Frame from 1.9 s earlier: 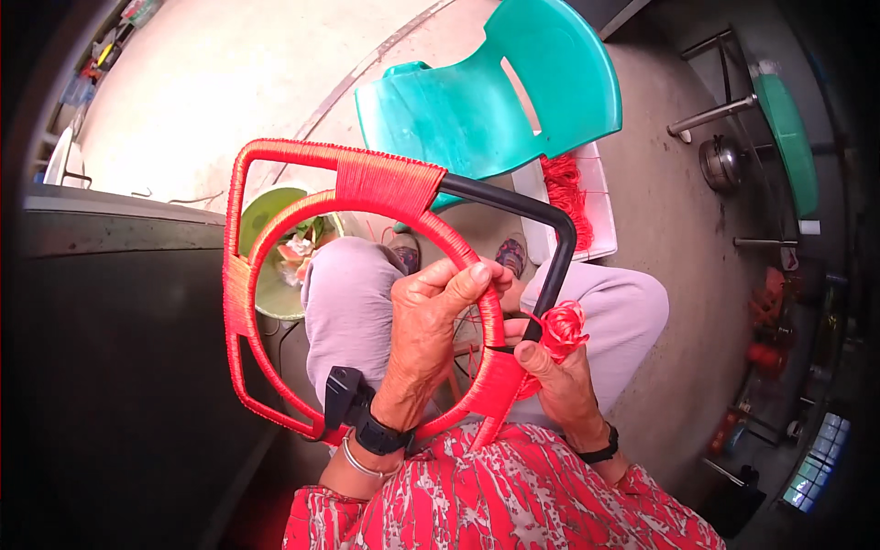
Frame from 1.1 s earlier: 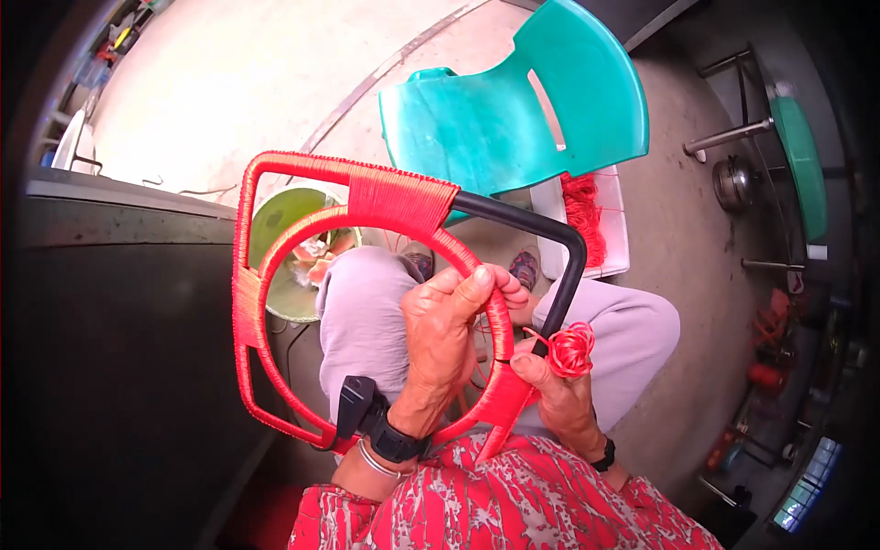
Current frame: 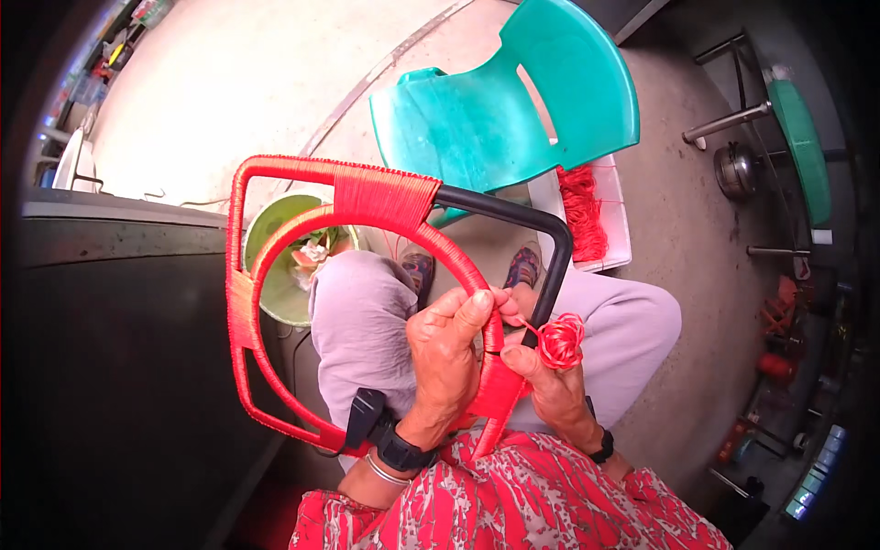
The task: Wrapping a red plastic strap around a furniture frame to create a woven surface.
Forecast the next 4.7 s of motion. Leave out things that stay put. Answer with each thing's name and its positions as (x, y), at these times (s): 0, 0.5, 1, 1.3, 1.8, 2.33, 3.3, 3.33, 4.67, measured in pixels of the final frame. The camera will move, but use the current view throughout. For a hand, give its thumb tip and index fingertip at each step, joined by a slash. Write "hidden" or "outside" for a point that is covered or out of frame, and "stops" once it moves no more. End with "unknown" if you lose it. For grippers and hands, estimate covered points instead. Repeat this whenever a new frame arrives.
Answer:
bundle of red plastic strap: (560, 344) (558, 347) (545, 339) (549, 343) (549, 336) (548, 338) (548, 342) (547, 342) (637, 327)
left hand: (483, 294)/(499, 294) (503, 333)/(514, 331) (491, 320)/(507, 326) (493, 312)/(506, 322) (461, 326)/(486, 333) (484, 337)/(489, 332) (467, 342)/(485, 334) (468, 342)/(485, 334) (471, 332)/(482, 331)
right hand: (512, 352)/(506, 340) (513, 355)/(508, 349) (504, 347)/(498, 330) (508, 349)/(502, 342) (510, 344)/(495, 338) (505, 345)/(501, 351) (508, 346)/(501, 356) (508, 345)/(502, 356) (615, 311)/(600, 308)

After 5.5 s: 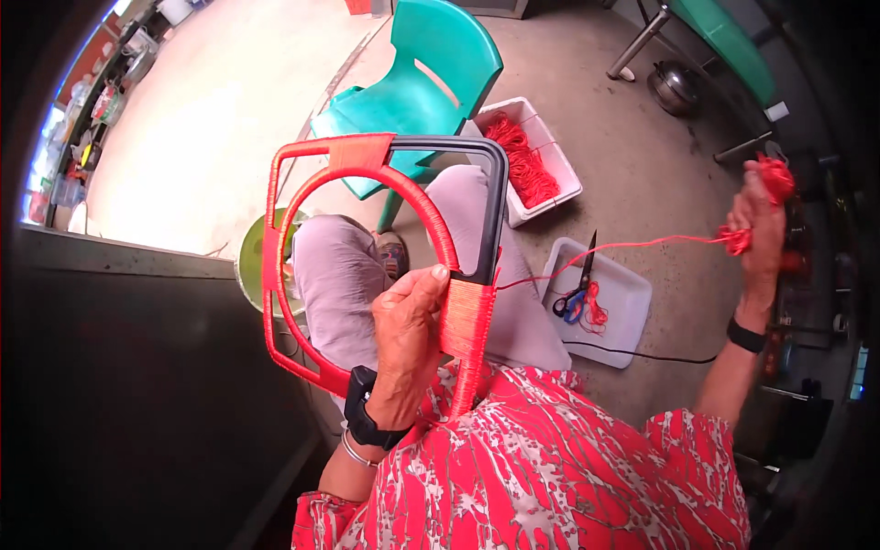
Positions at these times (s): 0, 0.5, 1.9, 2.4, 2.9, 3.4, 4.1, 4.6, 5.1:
bundle of red plastic strap: (759, 199) (609, 219) (562, 199) (433, 187) (410, 250) (414, 234) (511, 264) (527, 299) (499, 295)
left hand: (438, 270)/(449, 272) (429, 275)/(440, 275) (431, 260)/(440, 266) (408, 269)/(427, 256) (424, 262)/(427, 241) (432, 267)/(438, 253) (437, 267)/(450, 260) (444, 260)/(459, 260) (437, 272)/(441, 267)
right hand: (763, 179)/(751, 169) (605, 243)/(589, 197) (565, 230)/(555, 194) (407, 254)/(401, 250) (417, 249)/(392, 239) (483, 260)/(471, 238) (535, 278)/(509, 260) (555, 319)/(538, 302) (520, 310)/(521, 303)

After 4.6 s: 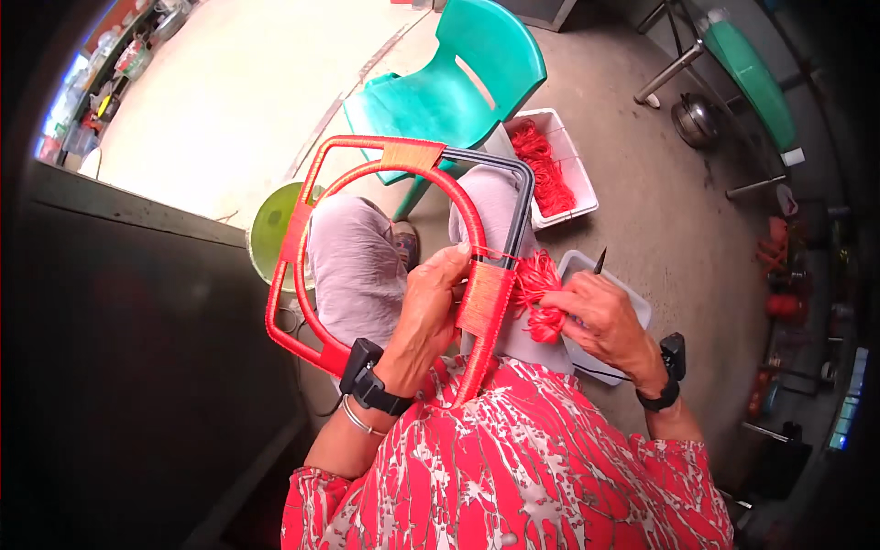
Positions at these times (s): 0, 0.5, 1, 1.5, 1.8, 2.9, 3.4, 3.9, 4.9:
black metal frame partly wrapped in red strap: (395, 268) (402, 266) (433, 231) (414, 238) (433, 246) (403, 250) (403, 251) (404, 253) (413, 255)
bundle of red plastic strap: (540, 297) (512, 291) (521, 285) (513, 285) (566, 282) (579, 259) (693, 301) (593, 312) (559, 284)
left hand: (466, 249)/(479, 252) (457, 261)/(461, 257) (486, 246)/(497, 247) (465, 267)/(479, 259) (478, 265)/(486, 263) (453, 262)/(459, 253) (462, 272)/(464, 256) (466, 272)/(474, 254) (481, 271)/(487, 251)
right hand: (565, 320)/(552, 301) (530, 309)/(533, 301) (527, 308)/(530, 287) (521, 314)/(526, 298) (560, 301)/(571, 276) (577, 271)/(587, 232) (723, 284)/(700, 273) (591, 324)/(596, 296) (536, 277)/(531, 280)

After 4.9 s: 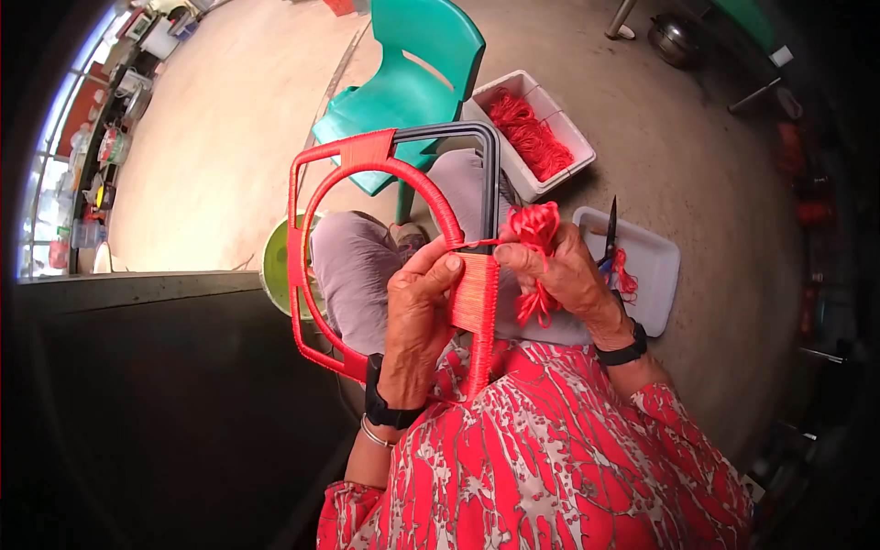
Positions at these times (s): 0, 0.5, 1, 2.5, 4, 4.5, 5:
black metal frame partly wrapped in red strap: (389, 261) (389, 264) (388, 263) (389, 258) (354, 262) (351, 260) (370, 275)
bundle of red plastic strap: (533, 252) (545, 250) (534, 287) (577, 277) (569, 273) (583, 290) (595, 264)
left hand: (454, 259)/(460, 237) (458, 257)/(462, 237) (461, 256)/(464, 236) (504, 270)/(503, 267) (433, 270)/(443, 255) (442, 274)/(447, 257) (460, 260)/(480, 273)
right hand: (506, 251)/(507, 253) (511, 254)/(515, 253) (504, 288)/(507, 258) (538, 280)/(546, 295) (531, 278)/(533, 287) (524, 335)/(534, 329) (558, 271)/(564, 276)

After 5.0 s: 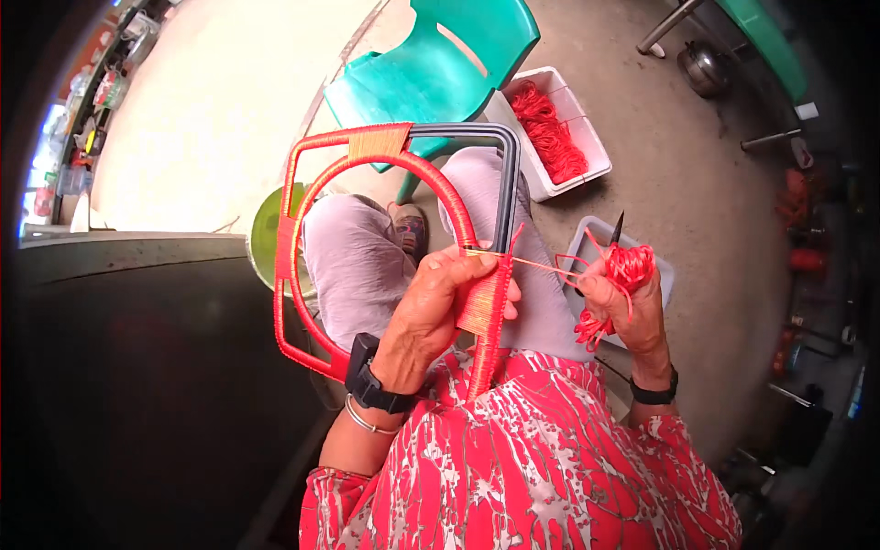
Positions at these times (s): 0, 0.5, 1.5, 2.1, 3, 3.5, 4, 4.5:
black metal frame partly wrapped in red strap: (389, 257) (398, 262) (388, 265) (394, 268) (391, 248) (402, 244) (399, 244) (392, 247)
bundle of red plastic strap: (619, 282) (626, 291) (497, 198) (820, 254) (454, 255) (439, 251) (433, 246) (486, 225)
left hand: (490, 256)/(506, 272) (502, 257)/(510, 264) (460, 247)/(470, 239) (502, 246)/(509, 258) (505, 288)/(500, 258) (465, 252)/(468, 236) (457, 235)/(455, 236) (449, 247)/(447, 234)
right hand: (583, 283)/(586, 287) (594, 287)/(595, 295) (495, 221)/(486, 178) (851, 269)/(847, 226) (502, 248)/(490, 230) (568, 251)/(564, 237) (603, 264)/(606, 212) (488, 251)/(474, 207)

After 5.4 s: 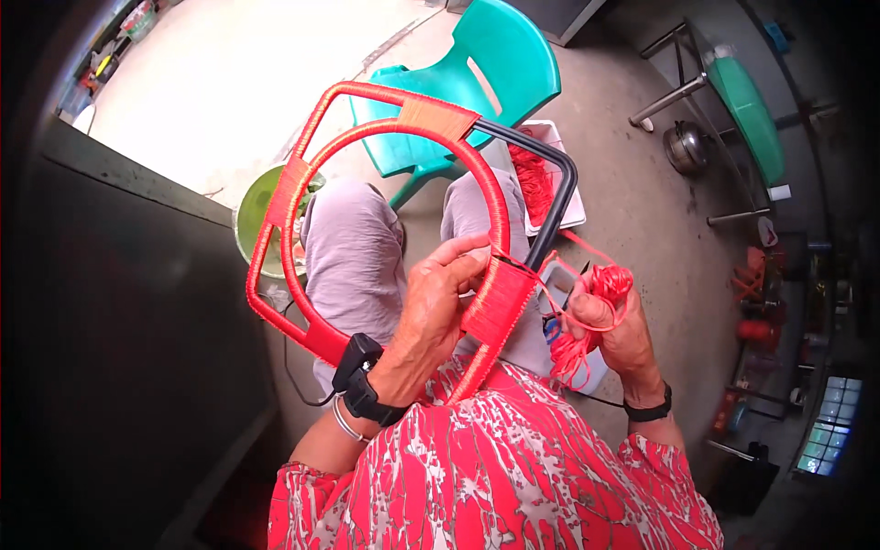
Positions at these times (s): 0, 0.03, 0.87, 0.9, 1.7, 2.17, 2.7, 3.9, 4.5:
black metal frame partly wrapped in red strap: (401, 241) (401, 241) (403, 241) (403, 241) (413, 238) (418, 235) (423, 234) stops
bundle of red plastic strap: (594, 313) (595, 313) (599, 311) (599, 311) (582, 320) (605, 334) (631, 344) (550, 313) (555, 312)
left hand: (481, 253)/(488, 243) (480, 252)/(487, 241) (489, 247)/(500, 242) (488, 247)/(500, 242) (497, 254)/(518, 266) (487, 254)/(508, 266) (479, 256)/(500, 264) (473, 248)/(492, 257) (495, 266)/(503, 261)
right hand: (578, 296)/(578, 305) (581, 296)/(580, 306) (585, 297)/(582, 304) (585, 297)/(582, 305) (556, 313)/(557, 297) (582, 333)/(592, 334) (617, 330)/(629, 339) (539, 290)/(533, 313) (544, 288)/(547, 315)

